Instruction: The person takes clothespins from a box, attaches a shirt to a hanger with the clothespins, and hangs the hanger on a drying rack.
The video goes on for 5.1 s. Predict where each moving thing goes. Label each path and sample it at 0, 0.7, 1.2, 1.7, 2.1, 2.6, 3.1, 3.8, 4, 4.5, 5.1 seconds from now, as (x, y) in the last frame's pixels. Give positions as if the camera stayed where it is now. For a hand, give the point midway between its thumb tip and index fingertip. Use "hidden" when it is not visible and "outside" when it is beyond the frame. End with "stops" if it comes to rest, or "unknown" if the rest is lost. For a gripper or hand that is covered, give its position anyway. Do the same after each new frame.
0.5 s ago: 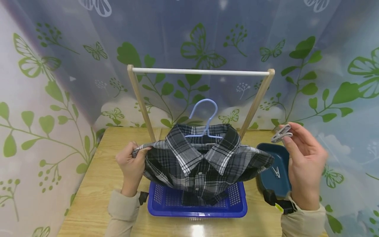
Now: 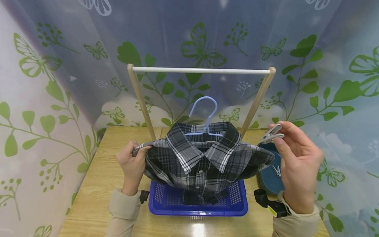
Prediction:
white clothespin: (271, 135) (246, 139) (221, 138) (194, 137) (179, 136) (162, 134) (155, 134) stops
right hand: (273, 130) (248, 135) (222, 133) (194, 135) (179, 134) (163, 132) (155, 131) stops

